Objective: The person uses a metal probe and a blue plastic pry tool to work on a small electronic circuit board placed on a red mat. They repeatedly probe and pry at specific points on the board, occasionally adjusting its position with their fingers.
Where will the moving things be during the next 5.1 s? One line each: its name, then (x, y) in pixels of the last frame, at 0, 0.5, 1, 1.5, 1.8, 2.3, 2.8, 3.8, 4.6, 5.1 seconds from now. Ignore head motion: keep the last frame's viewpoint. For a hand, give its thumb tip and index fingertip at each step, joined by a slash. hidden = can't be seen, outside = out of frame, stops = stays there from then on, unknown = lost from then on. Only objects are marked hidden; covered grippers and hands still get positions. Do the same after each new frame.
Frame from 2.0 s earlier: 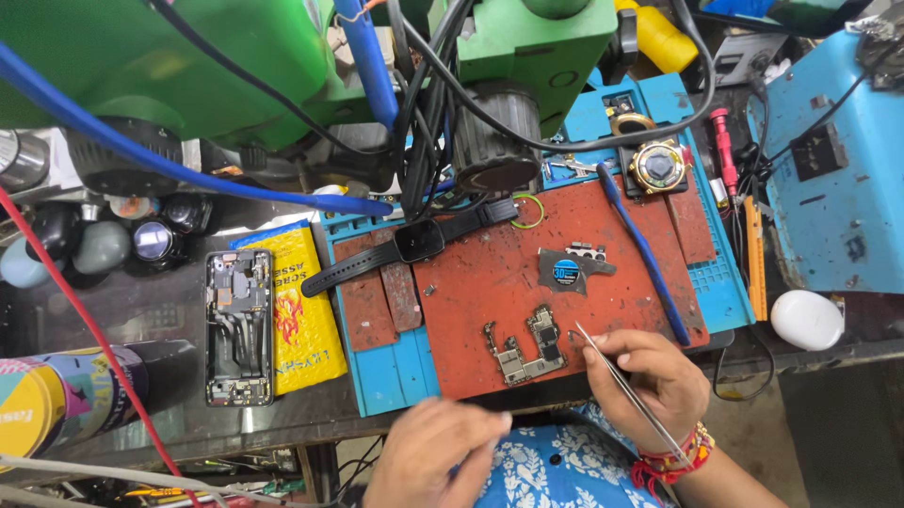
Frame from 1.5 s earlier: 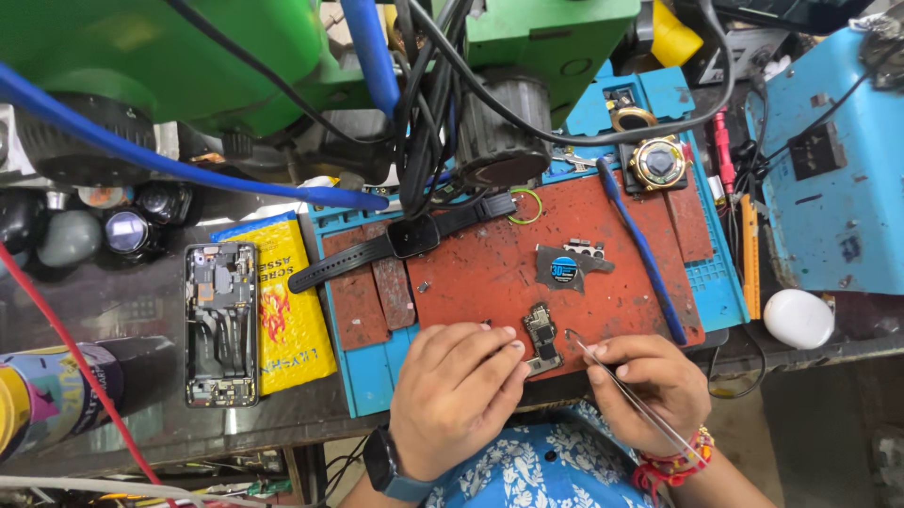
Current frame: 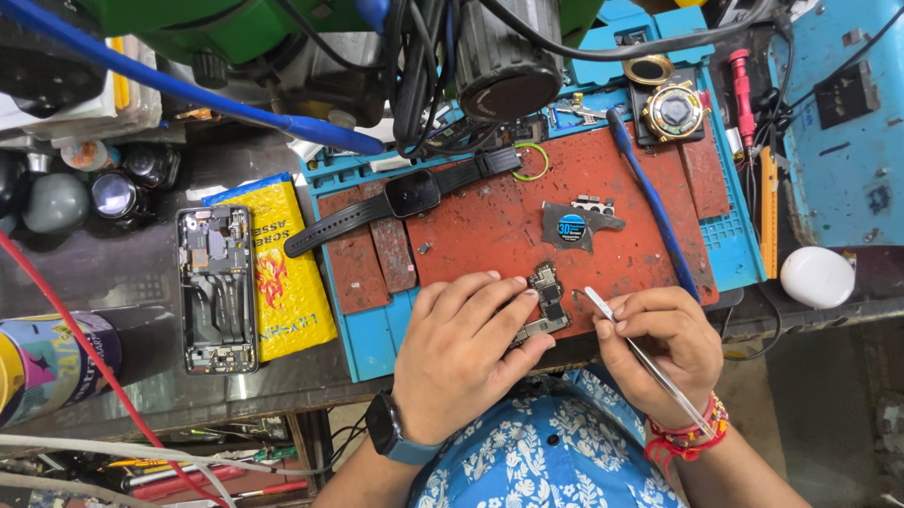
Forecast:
metal tweezers: (647, 361) (648, 358) (648, 356) (659, 352) (689, 354) (669, 337) (697, 344) (667, 319) (663, 322) (659, 324)
left hand: (546, 345)/(530, 298) (537, 321)/(540, 289) (536, 314)/(534, 293) (531, 314)/(522, 268) (540, 325)/(529, 271) (550, 355)/(547, 272) (541, 343)/(557, 278) (539, 341)/(553, 270) stops
right hand: (604, 320)/(622, 324) (604, 316)/(623, 320) (605, 318)/(624, 320) (616, 320)/(641, 321) (702, 339)/(664, 346) (656, 337)/(647, 299) (641, 343)/(699, 343) (612, 316)/(650, 326) (609, 317)/(645, 327) (604, 316)/(640, 326)

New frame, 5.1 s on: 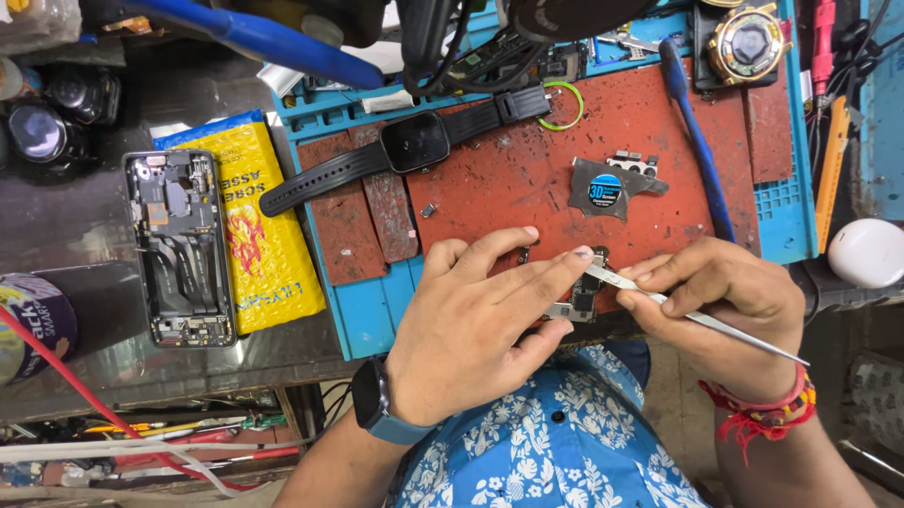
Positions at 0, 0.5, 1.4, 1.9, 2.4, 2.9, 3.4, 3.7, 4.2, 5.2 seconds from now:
metal tweezers: (698, 316) (690, 317) (691, 318) (690, 317) (689, 317) (693, 314) (713, 319) (749, 274) (760, 256) (712, 252)
left hand: (563, 328)/(586, 253) (567, 332)/(584, 261) (568, 329)/(583, 262) (567, 328)/(582, 262) (567, 329)/(582, 263) (569, 331)/(581, 263) (572, 338)/(580, 271) stops
right hand: (632, 302)/(675, 317) (630, 300)/(666, 312) (629, 298)/(666, 310) (627, 297)/(664, 310) (628, 297)/(665, 309) (634, 296)/(668, 304) (656, 294)/(694, 289) (695, 271)/(721, 245) (699, 267)/(708, 222) (662, 279)/(684, 221)

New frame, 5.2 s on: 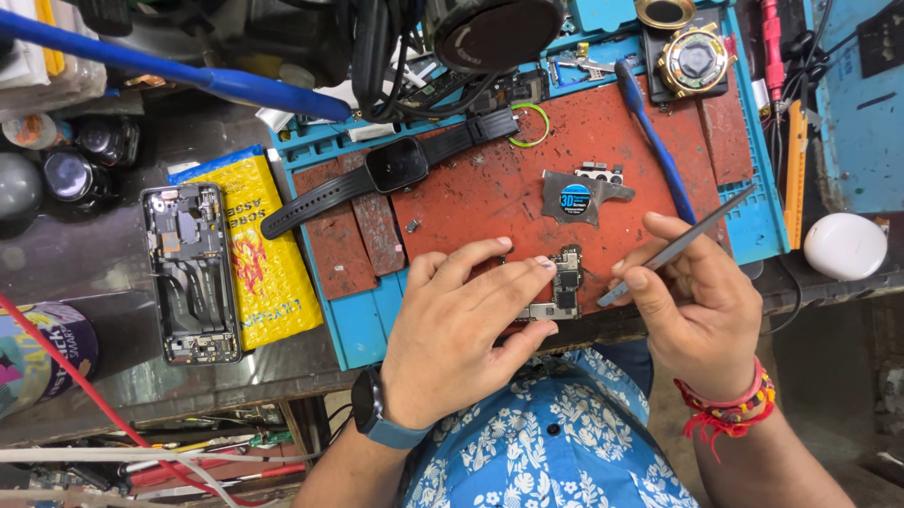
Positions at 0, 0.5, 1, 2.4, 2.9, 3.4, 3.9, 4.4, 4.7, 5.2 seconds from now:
metal tweezers: (677, 246) (673, 245) (670, 245) (667, 246) (665, 245) (666, 245) (666, 245) (665, 244) (669, 233) (669, 226)
right hand: (633, 274)/(650, 219) (631, 275)/(650, 218) (629, 275)/(650, 219) (626, 276)/(646, 218) (626, 274)/(645, 219) (626, 274)/(646, 218) (627, 273)/(646, 219) (628, 274)/(648, 219) (644, 272)/(712, 188) (639, 272)/(653, 224)

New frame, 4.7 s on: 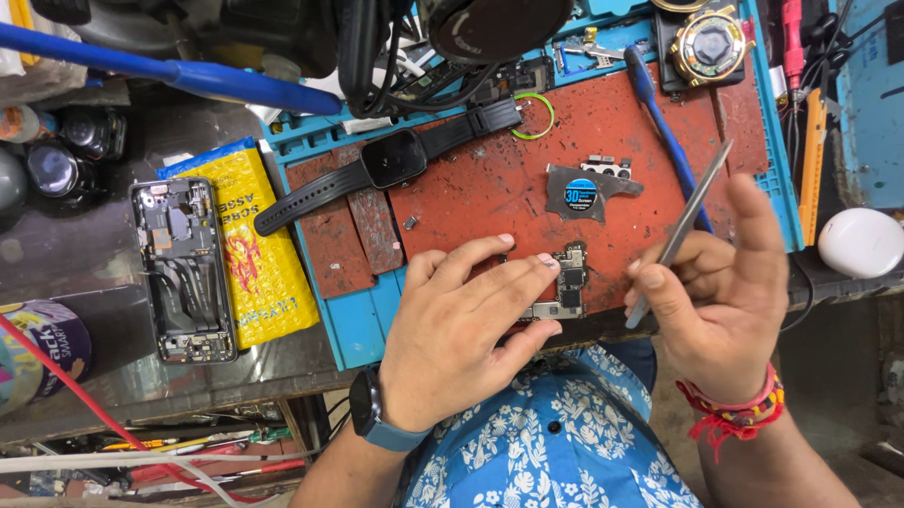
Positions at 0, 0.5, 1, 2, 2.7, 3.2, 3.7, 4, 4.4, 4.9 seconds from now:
metal tweezers: (679, 233) (680, 226) (668, 222) (671, 222) (812, 187) (826, 169) (768, 164) (748, 150) (738, 152) (756, 179)
left hand: (552, 330)/(550, 267) (552, 328)/(546, 265) (552, 330)/(544, 266) (553, 329)/(543, 266) (553, 330)/(544, 267) (556, 326)/(544, 265) (558, 323)/(545, 248) (557, 323)/(544, 256) stops
right hand: (652, 274)/(727, 186) (646, 272)/(662, 222) (633, 270)/(649, 215) (653, 268)/(659, 211) (816, 199)/(803, 185) (897, 184)/(842, 187) (774, 153)/(821, 114) (744, 172)/(779, 151) (732, 179)/(764, 154) (756, 192)/(764, 190)

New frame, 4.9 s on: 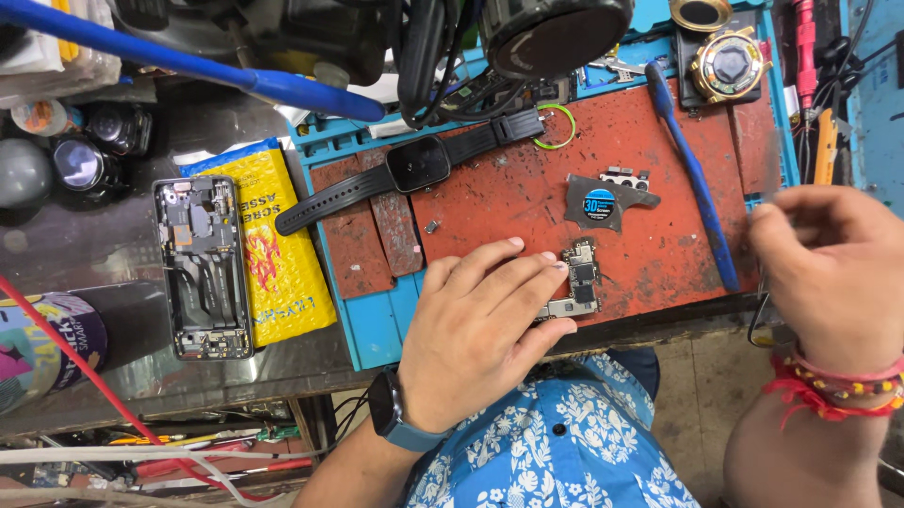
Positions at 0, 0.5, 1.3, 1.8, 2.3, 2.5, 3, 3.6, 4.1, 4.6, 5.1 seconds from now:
small phone circuit board: (573, 286) (574, 289) (569, 277) (563, 269) (553, 259) (552, 261) (551, 265) (545, 271) (549, 266) stops
metal tweezers: (770, 198) (785, 280) (723, 333) (732, 171) (757, 194) stops
blue plastic toothbrush: (695, 175) (695, 175) (695, 175) (695, 175) (726, 200) (625, 309) (620, 324) (603, 325) (615, 332) (599, 301) (623, 322)
left hand: (568, 331)/(558, 269) (566, 341)/(565, 269) (571, 332)/(566, 280) (559, 317)/(561, 274) (545, 298)/(535, 249) stops
right hand: (768, 209)/(775, 208) (812, 309)/(844, 245) (693, 334)/(719, 314) (740, 205)/(764, 181) (726, 249)/(735, 212) (654, 362)/(643, 305) (624, 373)/(612, 317) (611, 373)/(597, 311) (623, 376)/(609, 323) (617, 362)/(602, 307) (631, 364)/(617, 312)

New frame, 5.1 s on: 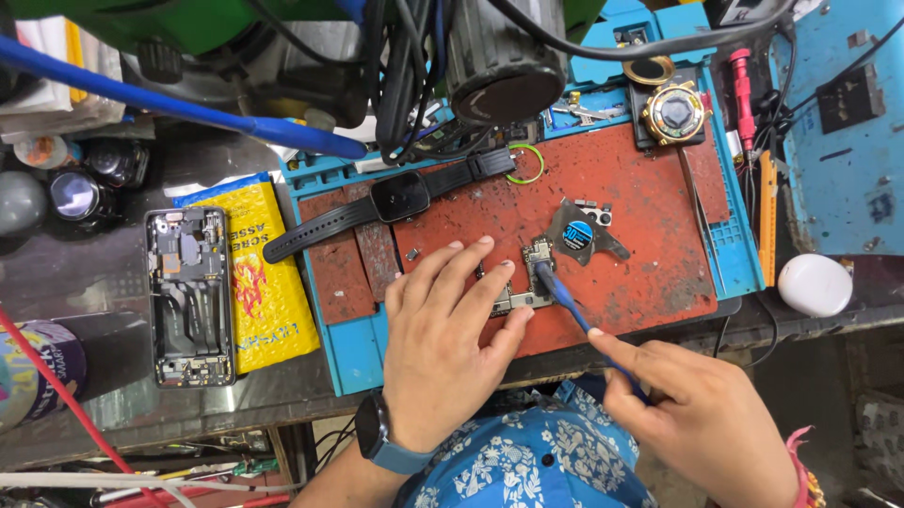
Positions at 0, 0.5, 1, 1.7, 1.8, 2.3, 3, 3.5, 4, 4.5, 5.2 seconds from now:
small phone circuit board: (524, 282) (528, 281) (526, 280) (527, 281) (528, 282) (530, 280) (542, 292) (544, 301) (528, 300) (523, 306) (531, 306)
blue plastic toothbrush: (592, 333) (590, 322) (588, 321) (601, 330) (598, 328) (609, 328) (632, 316) (638, 244) (594, 298) (595, 339) (561, 342)
left hand: (523, 314)/(507, 266) (525, 314)/(507, 269) (530, 317)/(516, 256) (526, 315)/(508, 255) (525, 316)/(508, 256) (517, 314)/(515, 269) (539, 344)/(530, 282) (520, 332)/(536, 297) (513, 323)/(514, 273) (539, 355)/(526, 277) (543, 355)/(522, 269)
right hand: (604, 377)/(590, 327) (604, 365)/(602, 326) (600, 360)/(599, 321) (610, 369)/(608, 328) (608, 366)/(606, 326) (628, 378)/(627, 325) (647, 352)/(641, 293) (638, 279)/(646, 209) (599, 337)/(593, 267) (604, 380)/(598, 314) (592, 397)/(564, 337)

